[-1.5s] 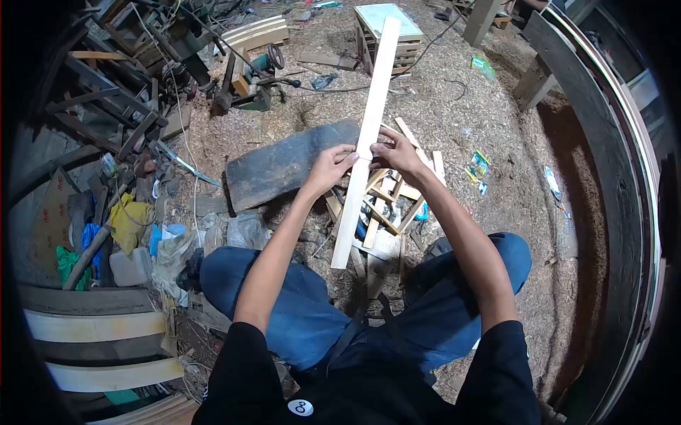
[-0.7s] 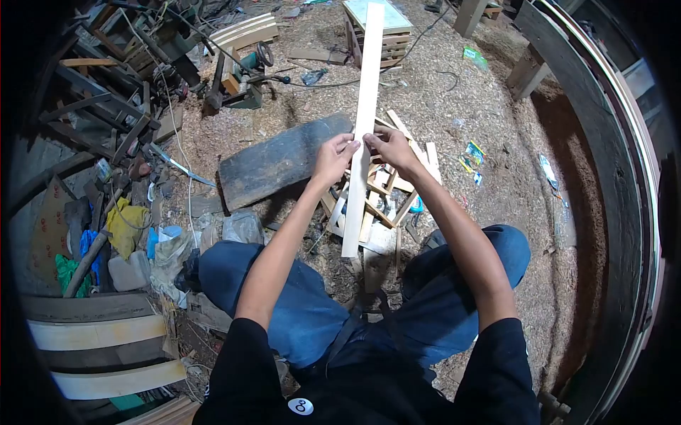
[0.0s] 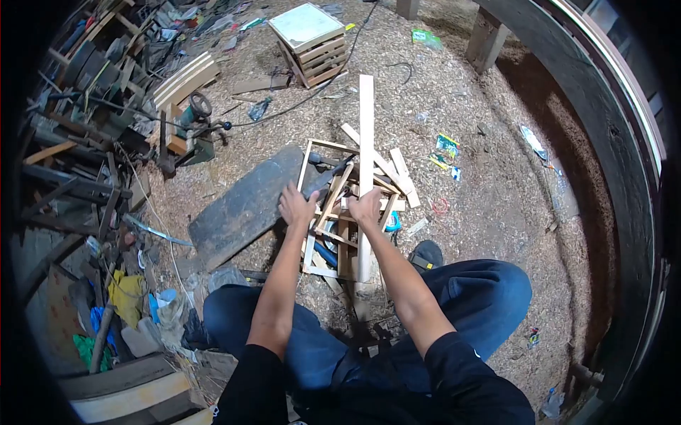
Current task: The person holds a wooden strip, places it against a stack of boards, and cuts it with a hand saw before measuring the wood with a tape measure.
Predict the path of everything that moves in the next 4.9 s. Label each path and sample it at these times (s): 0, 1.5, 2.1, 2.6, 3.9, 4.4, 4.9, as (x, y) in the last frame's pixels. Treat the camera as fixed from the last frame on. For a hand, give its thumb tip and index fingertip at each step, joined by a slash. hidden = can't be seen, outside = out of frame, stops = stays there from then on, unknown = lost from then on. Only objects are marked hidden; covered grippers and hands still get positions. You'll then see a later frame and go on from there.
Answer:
long pale wooden strip: (366, 178) (461, 167) (450, 164) (450, 164) (451, 166) (442, 162) (404, 170)
pair of square wooden frames: (340, 191) (444, 165) stops
left hand: (312, 192)/(289, 180) (407, 164)/(410, 154) (357, 176)/(360, 173) (312, 190)/(316, 184) (364, 189)/(369, 183) (364, 188)/(367, 181) (387, 193)/(382, 184)
right hand: (352, 195)/(372, 193) (456, 168)/(468, 167) (401, 177)/(405, 171) (398, 188)/(399, 185) (436, 200)/(456, 191) (431, 181)/(443, 169) (391, 186)/(409, 173)

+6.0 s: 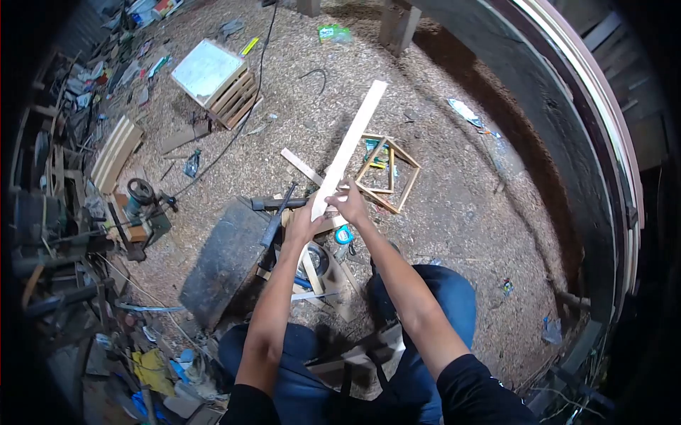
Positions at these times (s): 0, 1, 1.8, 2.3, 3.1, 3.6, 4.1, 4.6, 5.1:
long pale wooden strip: (343, 159) (619, 157) (638, 176) (627, 197) (623, 191) (621, 190) (622, 194) (631, 189) (642, 179)
hand saw with wooden handle: hidden (625, 202) (625, 202) (625, 202) (627, 209) (634, 187) (627, 196) (630, 193) (643, 189)
left hand: (323, 219)/(316, 199) (630, 153)/(626, 130) (645, 176)/(641, 162) (636, 208)/(634, 195) (631, 215)/(630, 206) (630, 217)/(628, 210) (631, 209)/(630, 198) (638, 199)/(639, 186) (650, 183)/(649, 172)
right hand: (327, 198)/(340, 185) (635, 166)/(637, 152) (647, 184)/(652, 177) (639, 208)/(642, 202) (643, 225)/(642, 228) (648, 217)/(644, 221) (646, 226)/(644, 229) (648, 222)/(645, 225) (656, 211)/(654, 214)

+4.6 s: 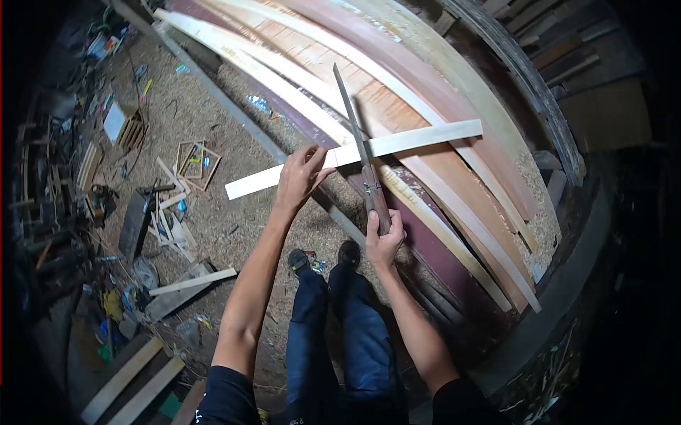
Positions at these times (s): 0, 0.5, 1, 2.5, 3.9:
long pale wooden strip: (353, 153) (476, 132) (488, 125) stops
hand saw with wooden handle: (364, 159) (472, 150) (476, 143) (464, 156) (485, 132)
left hand: (330, 170)/(322, 148) (464, 136)/(466, 115) (479, 127)/(480, 111) (482, 127)/(474, 109) (479, 127)/(480, 111)
right hand: (371, 212)/(380, 217) (477, 193)/(474, 199) (482, 163)/(478, 171) (467, 177)/(468, 184) (488, 150)/(480, 165)

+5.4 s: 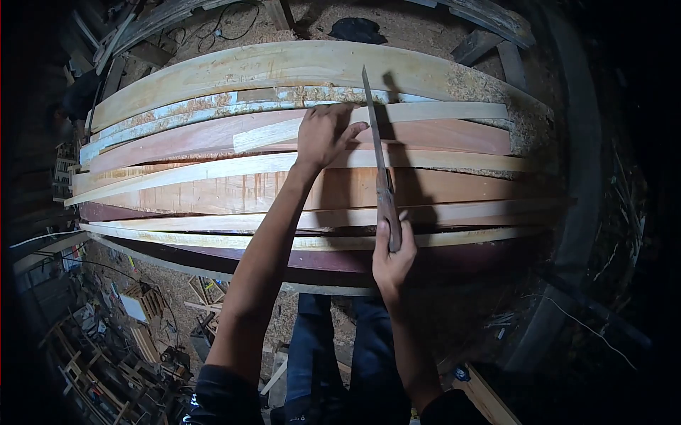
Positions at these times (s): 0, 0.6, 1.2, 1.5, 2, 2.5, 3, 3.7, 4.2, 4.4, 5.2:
long pale wooden strip: (369, 115) (369, 117) (372, 116) (374, 119) (369, 121) (369, 116) (373, 129) (367, 140) (334, 170) (332, 172) (321, 158)
hand saw with wooden handle: (380, 163) (378, 148) (382, 182) (380, 138) (378, 170) (378, 159) (379, 176) (369, 208) (355, 191) (343, 194) (340, 186)
left hand: (366, 129)/(348, 108) (364, 130)/(352, 108) (364, 129)/(352, 109) (364, 132)/(352, 114) (363, 131)/(351, 112) (363, 129)/(351, 110) (362, 141)/(350, 117) (346, 162)/(331, 136) (315, 197)/(296, 171) (314, 194)/(301, 166) (310, 185)/(303, 167)
right hand: (381, 220)/(385, 228) (380, 204)/(385, 206) (381, 243)/(388, 240) (384, 193)/(388, 196) (376, 230)/(382, 230) (373, 216)/(381, 225) (374, 244)/(381, 246) (363, 279)/(379, 283) (364, 263)/(379, 271) (356, 261)/(370, 268) (356, 256)/(369, 260)

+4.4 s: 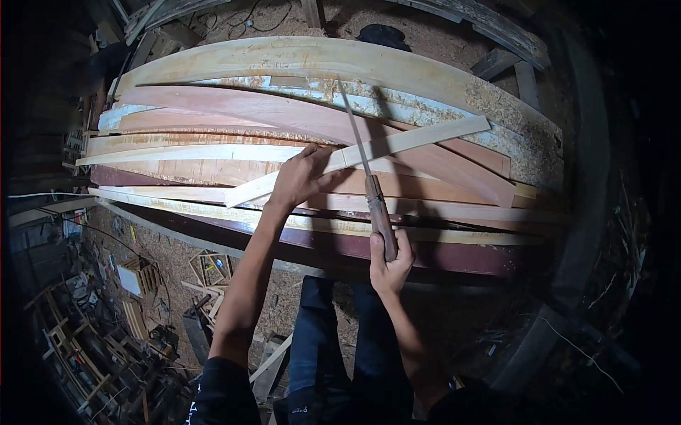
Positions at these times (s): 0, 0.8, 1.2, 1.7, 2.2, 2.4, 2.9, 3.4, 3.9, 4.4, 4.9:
long pale wooden strip: (356, 155) (348, 142) (338, 172) (356, 272) (365, 313) (363, 323) (307, 347) (293, 381) outside outside outside
hand saw with wooden handle: (367, 171) (366, 164) (348, 193) (371, 297) (380, 340) (382, 350) (359, 388) (341, 424) outside outside outside
left hand: (338, 173)/(328, 147) (335, 163)/(329, 149) (321, 207)/(308, 178) (351, 293)/(334, 276) (366, 331)/(346, 324) (368, 336)/(351, 333) (319, 361)/(309, 361) (304, 393)/(296, 391) outside outside outside
right hand: (372, 234)/(383, 243) (374, 228)/(383, 236) (372, 256)/(385, 264) (401, 335)/(408, 331) (409, 361)/(416, 355) (412, 367)/(419, 360) (393, 395)/(404, 388) outside/(384, 424) outside outside outside

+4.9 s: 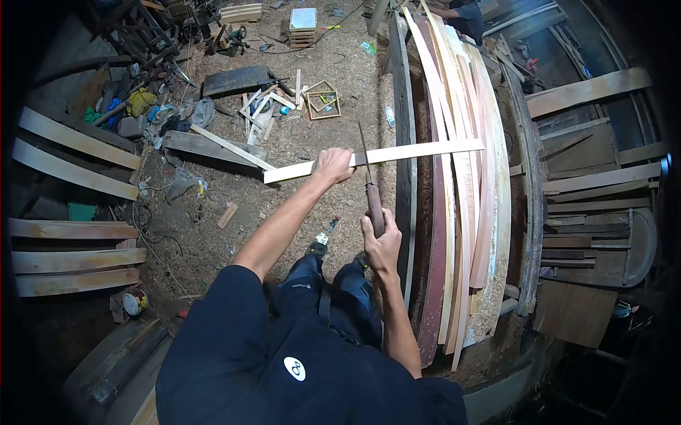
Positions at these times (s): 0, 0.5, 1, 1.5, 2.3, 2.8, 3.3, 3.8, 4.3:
long pale wooden strip: (373, 156) (360, 159) (362, 166) (374, 181) (357, 164) (352, 164) (333, 154) (356, 157) (333, 142)
hand saw with wooden handle: (369, 178) (364, 195) (370, 200) (374, 198) (368, 194) (357, 175) (357, 196) (365, 177) (355, 210)
left hand: (348, 165)/(347, 160) (338, 171)/(339, 168) (339, 179)/(339, 175) (352, 188)/(351, 184) (338, 172)/(333, 170) (334, 171)/(333, 166) (323, 163)/(316, 161) (337, 164)/(336, 162) (319, 153)/(317, 152)
right hand: (368, 214)/(374, 219) (363, 234)/(370, 241) (372, 234)/(378, 240) (375, 232)/(381, 238) (370, 234)/(375, 239) (360, 211)/(362, 219) (361, 244)/(368, 249) (369, 216)/(373, 223) (362, 257)/(367, 256)

